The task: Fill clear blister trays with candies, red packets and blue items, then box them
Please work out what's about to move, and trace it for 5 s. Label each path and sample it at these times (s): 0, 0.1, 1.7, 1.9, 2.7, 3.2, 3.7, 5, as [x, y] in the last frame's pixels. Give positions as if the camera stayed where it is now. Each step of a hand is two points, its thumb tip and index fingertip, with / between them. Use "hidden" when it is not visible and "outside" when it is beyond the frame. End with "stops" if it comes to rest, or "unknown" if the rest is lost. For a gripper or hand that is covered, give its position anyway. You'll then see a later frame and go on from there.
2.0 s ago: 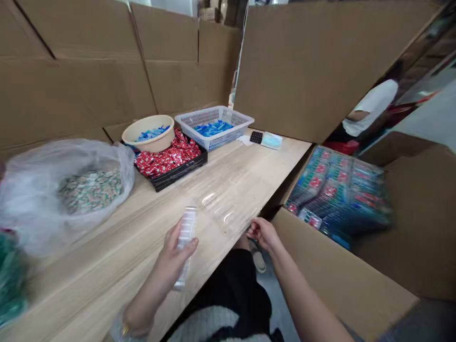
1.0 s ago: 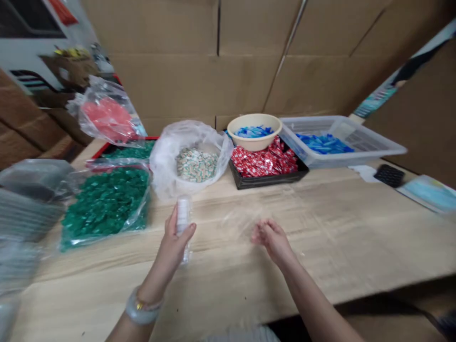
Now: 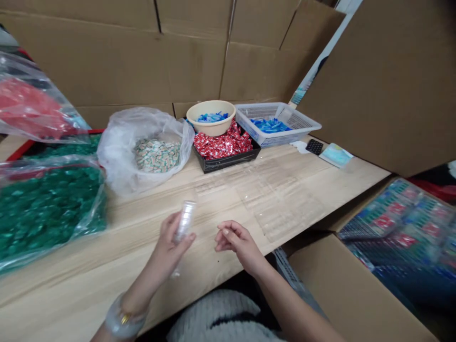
stack of clear blister trays: [182, 233] [194, 235] [182, 271] [197, 268] [243, 260] [248, 264] [236, 260] hidden
clear blister tray: hidden hidden hidden [212, 247] [142, 220] stops
left hand: [195, 230]/[188, 210] [201, 236]/[195, 214] [182, 259]/[185, 239] unknown
right hand: [219, 225]/[218, 227] [215, 228]/[214, 229] [188, 254]/[195, 258] [233, 264]/[235, 270] [255, 272]/[255, 275] [262, 271]/[261, 273] [247, 276]/[249, 267] [275, 170]/[273, 161]

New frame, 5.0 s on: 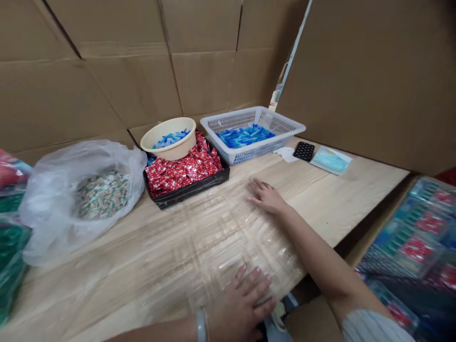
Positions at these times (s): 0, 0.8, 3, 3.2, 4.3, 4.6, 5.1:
clear blister tray: [264, 266] [226, 315] hidden hidden hidden hidden hidden
white plastic bag of candies: [87, 195] [87, 195] [68, 176] [77, 185] [75, 196] stops
left hand: outside/[279, 303] outside [31, 179]/[23, 166] [28, 203]/[36, 191] unknown
right hand: [249, 199]/[249, 184] [229, 201]/[235, 192] [108, 174]/[116, 175] [110, 190]/[118, 192] [100, 181]/[104, 179] [95, 207]/[91, 205] [98, 220]/[101, 218]

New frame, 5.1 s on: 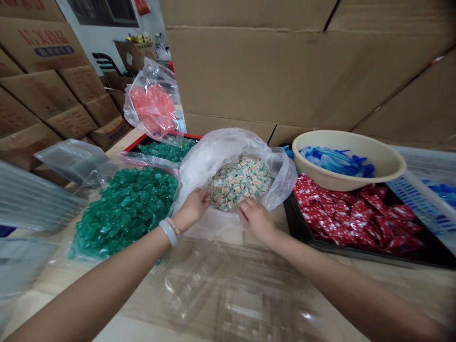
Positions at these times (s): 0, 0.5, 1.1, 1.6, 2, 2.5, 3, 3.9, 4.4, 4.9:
left hand: [209, 203]/[212, 197] [224, 210]/[225, 210] [226, 213]/[233, 211] [226, 209]/[231, 212] [227, 211]/[231, 213] [220, 204]/[219, 206] [222, 203]/[221, 203] [220, 198]/[221, 198] [224, 198]/[226, 199] [222, 198]/[224, 201]
right hand: [238, 211]/[236, 207] [233, 209]/[232, 212] [235, 213]/[235, 213] [236, 212]/[234, 211] [235, 210]/[235, 213] [239, 204]/[233, 205] [224, 205]/[225, 206] [226, 203]/[229, 203] [225, 199]/[230, 198] [223, 196]/[227, 197]

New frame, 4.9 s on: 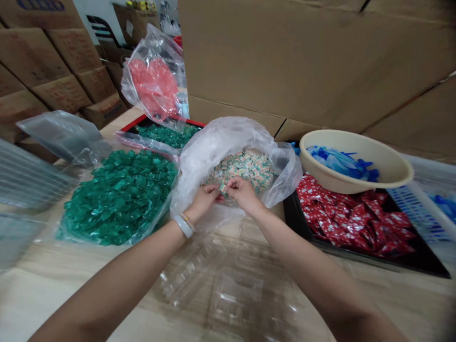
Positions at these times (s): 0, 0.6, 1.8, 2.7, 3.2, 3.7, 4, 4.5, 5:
clear blister tray: [187, 272] [187, 272] [187, 272] [181, 301] [186, 296] [191, 285] [197, 286] [189, 304] [196, 293]
small green and white wrapped candy: hidden hidden hidden [202, 249] hidden hidden hidden [211, 272] [220, 262]
right hand: [224, 188]/[228, 189] [227, 197]/[224, 196] [229, 206]/[224, 204] [196, 305]/[201, 296] [209, 267]/[208, 267] [210, 250]/[206, 249] [210, 250]/[206, 255] [246, 337]/[240, 330] [244, 319]/[239, 295]

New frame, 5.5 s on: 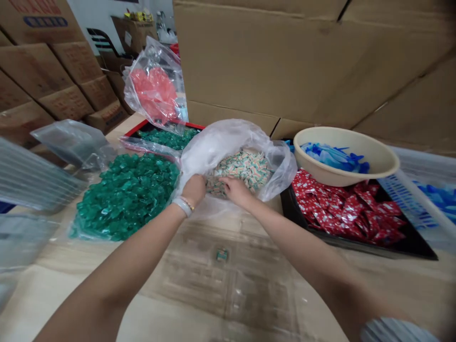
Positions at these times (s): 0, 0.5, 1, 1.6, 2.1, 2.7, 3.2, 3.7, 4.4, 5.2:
left hand: [207, 184]/[208, 185] [209, 189]/[213, 186] [210, 191]/[214, 190] [214, 190]/[218, 189] [217, 193]/[221, 195] [218, 190]/[217, 192] [218, 193]/[221, 194] [220, 187]/[225, 182] [216, 194]/[223, 193] [219, 194]/[224, 195]
right hand: [225, 184]/[218, 182] [216, 185]/[211, 184] [227, 188]/[222, 189] [222, 194]/[217, 191] [223, 195]/[218, 193] [227, 187]/[227, 185] [223, 192]/[224, 190] [227, 188]/[223, 185] [234, 203]/[227, 201] [237, 202]/[230, 200]

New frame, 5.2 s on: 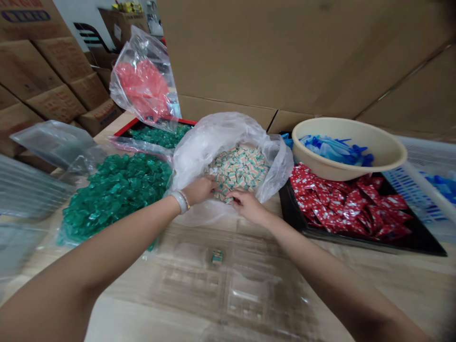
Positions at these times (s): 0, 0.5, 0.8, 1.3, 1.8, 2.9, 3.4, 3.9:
small green and white wrapped candy: hidden hidden hidden hidden hidden hidden [253, 184] [327, 276]
right hand: [233, 202]/[225, 200] [231, 203]/[221, 202] [235, 201]/[227, 198] [236, 205]/[228, 203] [238, 206]/[230, 203] [236, 200]/[228, 197] [252, 189]/[249, 185] [330, 283]/[325, 274]

